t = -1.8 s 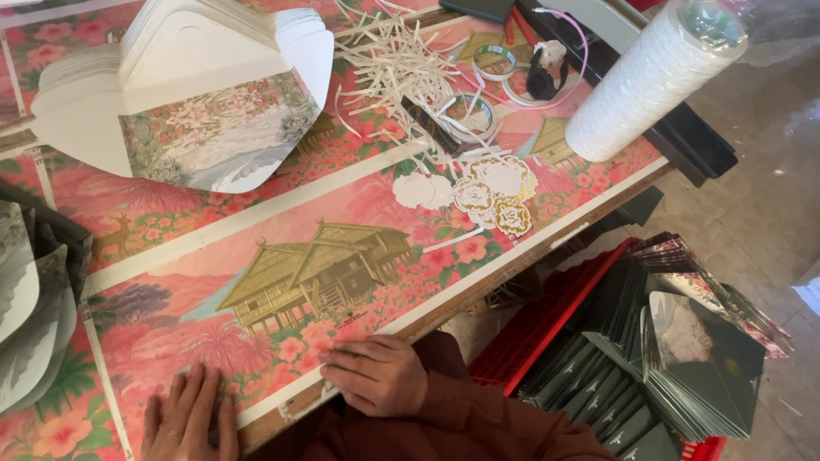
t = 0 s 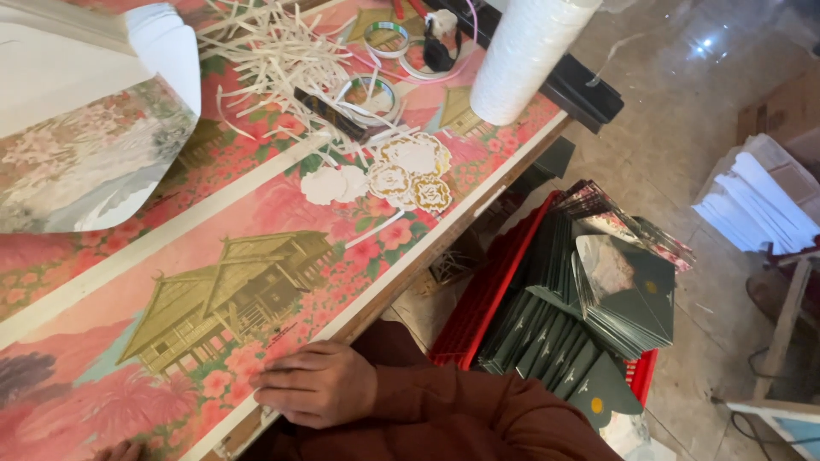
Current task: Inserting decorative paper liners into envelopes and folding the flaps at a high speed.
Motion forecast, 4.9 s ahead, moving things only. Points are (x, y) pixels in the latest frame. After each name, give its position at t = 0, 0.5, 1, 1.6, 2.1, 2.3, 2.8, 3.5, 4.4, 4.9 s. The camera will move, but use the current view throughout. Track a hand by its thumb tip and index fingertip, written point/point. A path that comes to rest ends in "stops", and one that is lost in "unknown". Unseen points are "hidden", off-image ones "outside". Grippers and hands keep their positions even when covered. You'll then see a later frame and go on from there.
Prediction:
stack of white unfolded envelopes with floral liners: (64, 113) (64, 113) (64, 113) (64, 113) (64, 113) (63, 112) outside (113, 173) (104, 182) (174, 245)
right hand: (276, 409)/(255, 394) (269, 393)/(255, 391) (255, 288)/(243, 262) (170, 79)/(207, 51) (161, 33)/(177, 38) (159, 42)/(167, 44) outside (236, 147)/(236, 98) (224, 222)/(227, 197) (266, 305)/(305, 302)

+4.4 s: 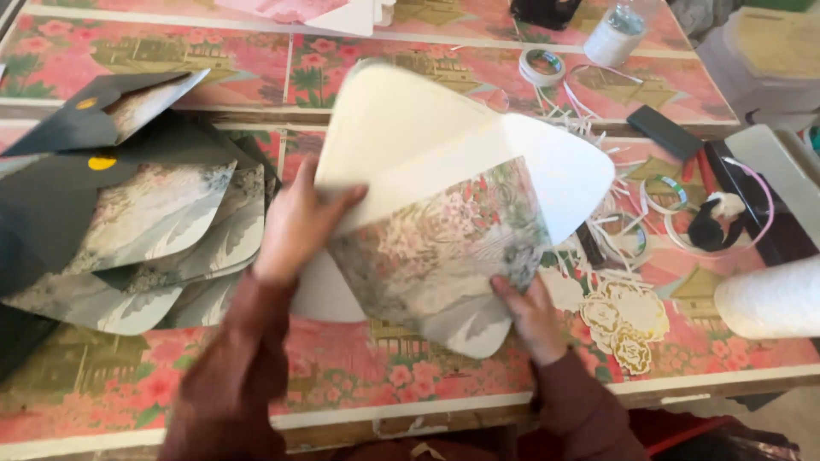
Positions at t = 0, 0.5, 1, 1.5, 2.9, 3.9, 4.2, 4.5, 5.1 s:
stack of white unfolded envelopes with floral liners: (438, 205) (418, 250) (421, 246) (409, 264) (416, 288) (417, 167) (421, 171) (422, 172) (422, 179)
left hand: (371, 195)/(330, 169) (408, 178)/(378, 149) (411, 175)/(380, 141) (419, 208)/(377, 168) (419, 250)/(378, 215) (415, 132)/(394, 102) (416, 142)/(396, 113) (416, 145)/(396, 117) (417, 151)/(396, 123)
right hand: (492, 278)/(497, 258) (470, 348)/(493, 365) (383, 128)/(406, 134) (394, 130)/(409, 144) (419, 190)/(434, 157) (436, 93)/(437, 77) (437, 131)/(445, 116) stops

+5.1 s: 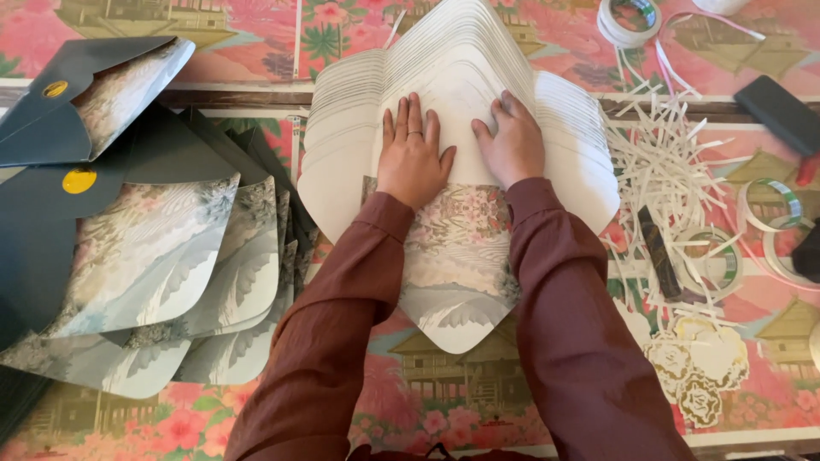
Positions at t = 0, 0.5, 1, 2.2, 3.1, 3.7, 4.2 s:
left hand: (456, 147)/(432, 111) (454, 152)/(429, 117) (452, 152)/(429, 114) (461, 137)/(433, 89) (476, 149)/(451, 100) stops
right hand: (474, 123)/(494, 103) (471, 132)/(492, 112) (502, 92)/(504, 93) (480, 105)/(500, 90) (485, 114)/(509, 101) (495, 113)/(520, 95) (495, 114)/(520, 96)

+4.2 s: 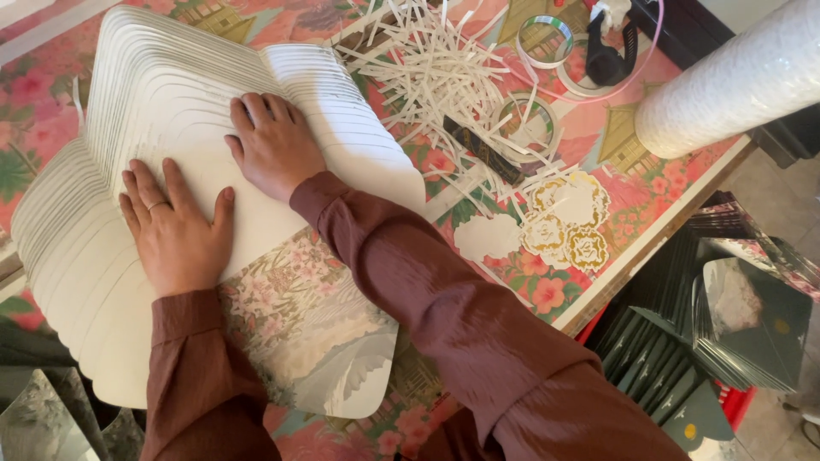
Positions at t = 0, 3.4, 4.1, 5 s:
stack of white unfolded envelopes with floral liners: (243, 215) (242, 214) (284, 242) (296, 244)
left hand: (228, 191)/(163, 160) (219, 191)/(165, 170) (223, 209)/(168, 182) (233, 225)/(177, 199)

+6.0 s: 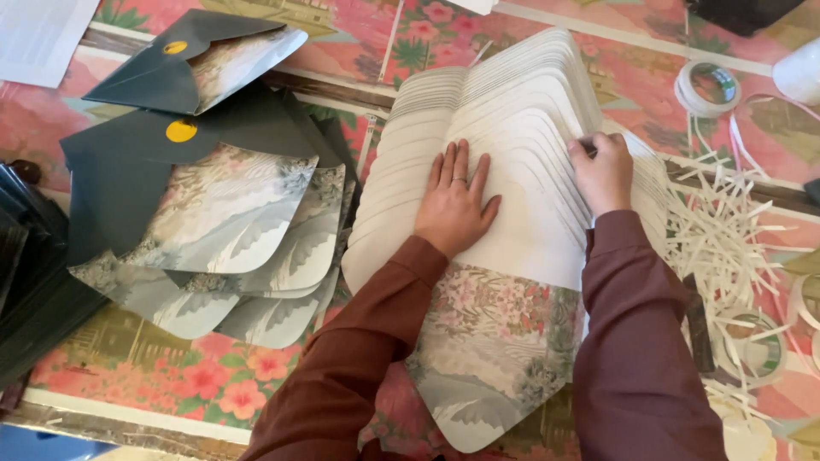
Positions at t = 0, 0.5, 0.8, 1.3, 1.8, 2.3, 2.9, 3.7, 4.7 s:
stack of white unfolded envelopes with floral liners: (506, 241) (506, 241) (507, 242) (503, 242) (506, 247) (508, 239) (505, 253) (502, 258) (509, 235)
left hand: (500, 197)/(488, 155) (500, 196)/(487, 157) (500, 197)/(487, 157) (499, 200)/(488, 157) (498, 204)/(486, 163) (487, 199)/(477, 165) (491, 205)/(480, 170) (491, 213)/(482, 178) (499, 219)/(504, 203)
right hand: (570, 146)/(582, 146) (571, 141)/(581, 143) (574, 153)/(587, 152) (561, 154)/(566, 156) (559, 165)/(571, 155) (564, 170)/(574, 172) (554, 175)/(562, 174) (558, 189)/(563, 171) (558, 209)/(561, 209)

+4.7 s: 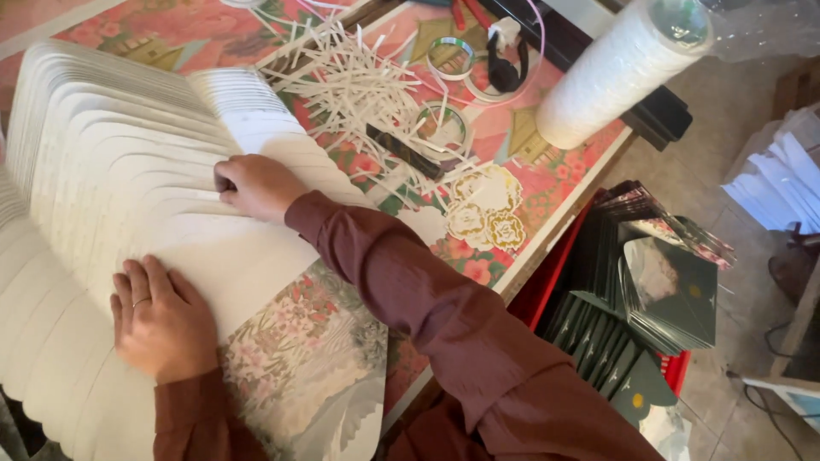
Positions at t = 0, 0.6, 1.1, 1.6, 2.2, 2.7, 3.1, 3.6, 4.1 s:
stack of white unfolded envelopes with floral liners: (205, 262) (228, 290) (250, 257) (250, 256) (254, 257) (255, 259) (259, 259) stops
left hand: (160, 272)/(148, 256) (172, 281)/(138, 255) (199, 254)/(150, 238) (205, 245)/(155, 229) (207, 247)/(159, 230) (213, 256)/(166, 238) (214, 258)/(168, 241) (220, 265)/(175, 246) (218, 264)/(172, 244)
right hand: (227, 196)/(229, 194) (238, 131)/(238, 118) (245, 103)/(255, 60) (176, 134)/(177, 102) (175, 136)/(189, 105) (173, 133)/(184, 100) (170, 131)/(186, 102) (173, 139)/(185, 106) (187, 103)/(195, 97)

